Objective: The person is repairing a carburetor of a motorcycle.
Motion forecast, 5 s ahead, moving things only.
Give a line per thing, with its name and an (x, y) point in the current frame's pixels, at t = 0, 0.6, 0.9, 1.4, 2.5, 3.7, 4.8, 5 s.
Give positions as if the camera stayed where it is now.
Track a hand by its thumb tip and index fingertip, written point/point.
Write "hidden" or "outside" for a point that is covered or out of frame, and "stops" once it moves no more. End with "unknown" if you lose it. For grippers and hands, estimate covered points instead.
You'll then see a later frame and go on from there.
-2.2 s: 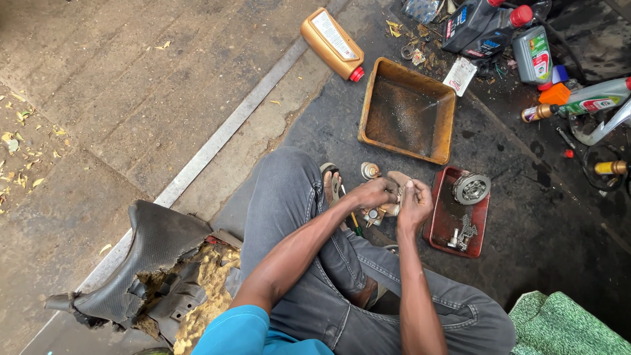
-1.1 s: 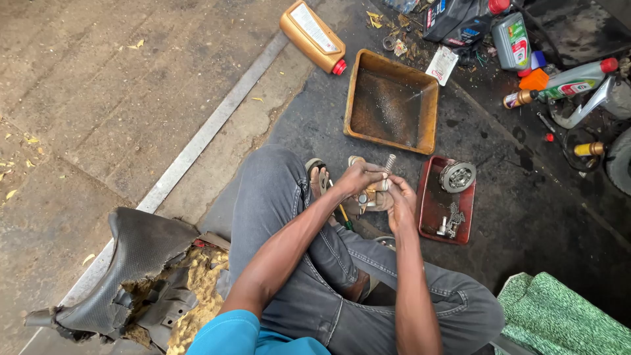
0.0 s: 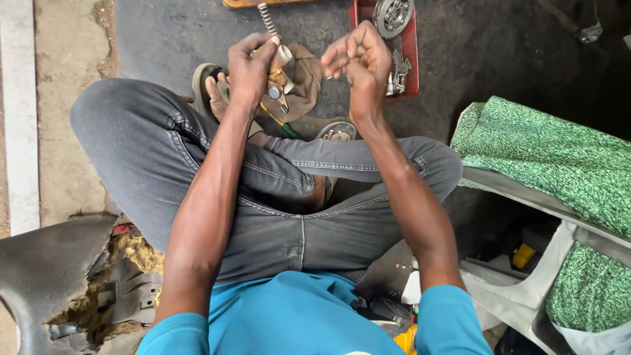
carburetor body: (276, 59) (273, 57) (277, 63) (278, 69) (279, 69) (275, 79) (277, 78) (276, 71)
metal coil spring: (267, 20) (265, 18) (268, 26) (273, 37) (277, 25) (301, 79) (294, 78) (291, 73)
left hand: (274, 40)/(278, 40) (272, 39)/(275, 39) (274, 46)/(276, 45) (278, 51)/(281, 51) (284, 53)/(290, 49) (274, 46)/(289, 50) (275, 41)/(290, 48) (279, 45)/(289, 48)
right hand: (351, 60)/(352, 54) (351, 144)/(354, 141) (414, 212)/(404, 195) (495, 212)/(482, 196) (278, 33)/(273, 5) (297, 84)/(308, 66) (293, 88)/(297, 75) (296, 81)/(300, 68)

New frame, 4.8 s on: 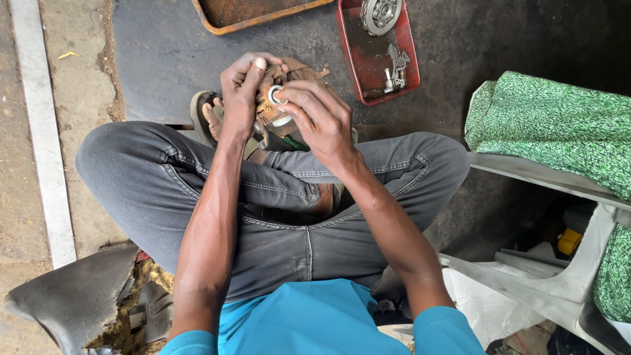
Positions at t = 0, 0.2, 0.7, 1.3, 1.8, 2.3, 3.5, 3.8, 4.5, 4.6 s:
carburetor body: (268, 95) (266, 89) (264, 89) (252, 85) (243, 79) (239, 65) (242, 67) (248, 68) (256, 73) (259, 73)
metal coil spring: (279, 96) (277, 90) (283, 75) (276, 70) (266, 61) hidden hidden (263, 54) (280, 55) (282, 56)
brown rag: (301, 73) (301, 73) (301, 73) (302, 84) (333, 89) (343, 126) (335, 125) stops
carburetor cap with bent tube: hidden hidden hidden hidden (290, 120) (290, 120) (290, 120) (291, 116) (310, 57) (306, 59)
left hand: (261, 60)/(277, 64) (265, 63)/(277, 64) (280, 84)/(281, 76) (273, 84)/(274, 69) (264, 75)/(263, 63) (257, 59)/(257, 59) (257, 59)/(257, 59) (262, 61)/(262, 58) (277, 69)/(276, 60) (279, 70)/(278, 61)
right hand: (281, 104)/(281, 92) (283, 97)/(284, 84) (292, 77)/(285, 61) (304, 116)/(296, 96) (384, 74)/(375, 67) (347, 113)/(342, 112) (299, 111)/(297, 105) (294, 116)/(292, 106) (318, 62)/(315, 38) (316, 61)/(316, 40)

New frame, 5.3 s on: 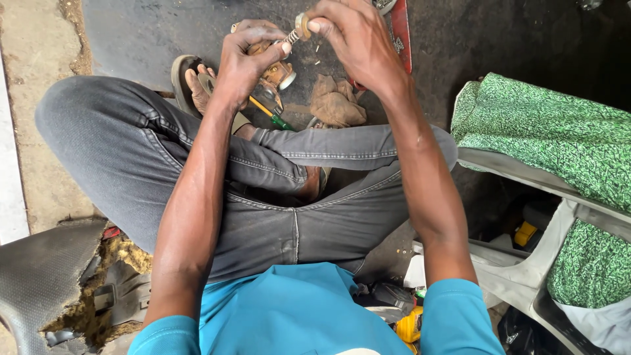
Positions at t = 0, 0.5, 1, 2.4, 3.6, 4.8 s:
carburetor cap with bent tube: (304, 27) (300, 39) (302, 39) (300, 43) (290, 44) (275, 48)
left hand: (286, 50)/(284, 38) (292, 57)/(287, 40) (292, 65)/(290, 40) (287, 58)/(282, 37) (285, 59)/(279, 38) (283, 60)/(276, 40)
right hand: (309, 24)/(313, 17) (307, 34)/(311, 27) (303, 35)/(302, 22) (307, 47)/(298, 28) (296, 52)/(291, 34) (289, 57)/(288, 40)

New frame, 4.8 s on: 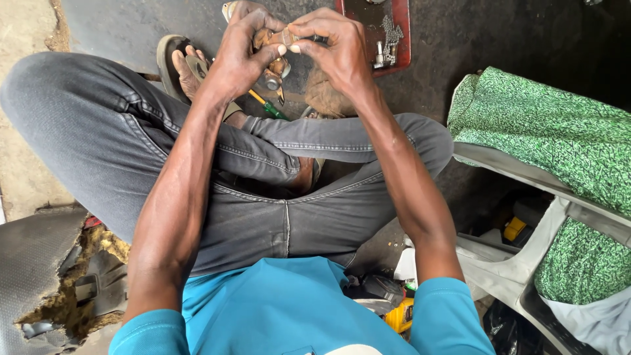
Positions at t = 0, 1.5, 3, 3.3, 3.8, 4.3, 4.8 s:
left hand: (285, 51)/(280, 30) (284, 53)/(280, 27) (293, 53)/(289, 23) (290, 49)/(286, 19) (293, 52)/(287, 21) (293, 46)/outside outside/(256, 4)
right hand: (293, 49)/(293, 31) (293, 49)/(297, 42) (297, 31)/(306, 57) (300, 31)/(306, 51) (297, 41)/(297, 15) (302, 43)/(299, 18) (297, 50)/(294, 23)

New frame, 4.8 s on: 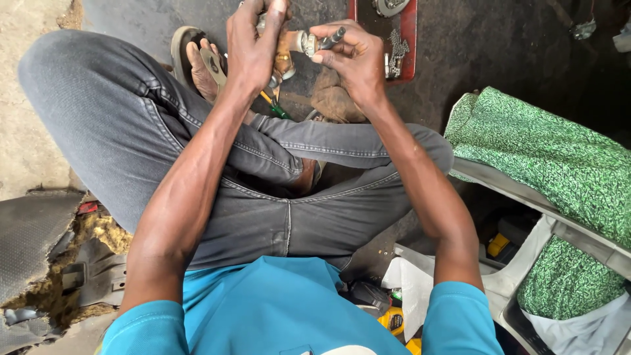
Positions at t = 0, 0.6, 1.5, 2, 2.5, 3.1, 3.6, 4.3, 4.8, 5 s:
carburetor cap with bent tube: (311, 43) (333, 38) (338, 45) (335, 45) (343, 44) (344, 48) (339, 48) (336, 47) (333, 48) (332, 49)
left hand: (281, 4)/(280, 9) (296, 13)/(290, 18) (294, 10)/(291, 14) (297, 12)/(292, 8) (296, 12)/(293, 8) (297, 11)/(293, 2) (297, 13)/(288, 9) stops
right hand: (314, 57)/(314, 32) (336, 40)/(343, 30) (338, 50)/(346, 38) (334, 57)/(345, 43) (348, 50)/(353, 36) (354, 50)/(355, 33) (347, 49)/(351, 33) (344, 47)/(347, 30) (340, 49)/(347, 33) (337, 51)/(345, 34)

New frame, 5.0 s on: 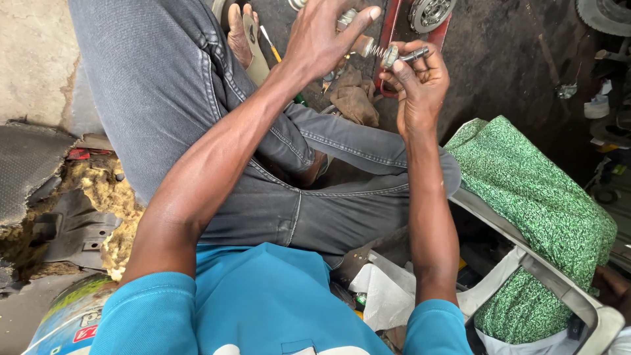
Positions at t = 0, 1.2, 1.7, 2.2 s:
carburetor cap with bent tube: (390, 57) (380, 56) stops
left hand: (373, 17)/(361, 7) (373, 18)/(366, 11) (374, 23)/(367, 14) (370, 22)/(362, 22)
right hand: (396, 60)/(407, 47) (379, 65)/(391, 48) stops

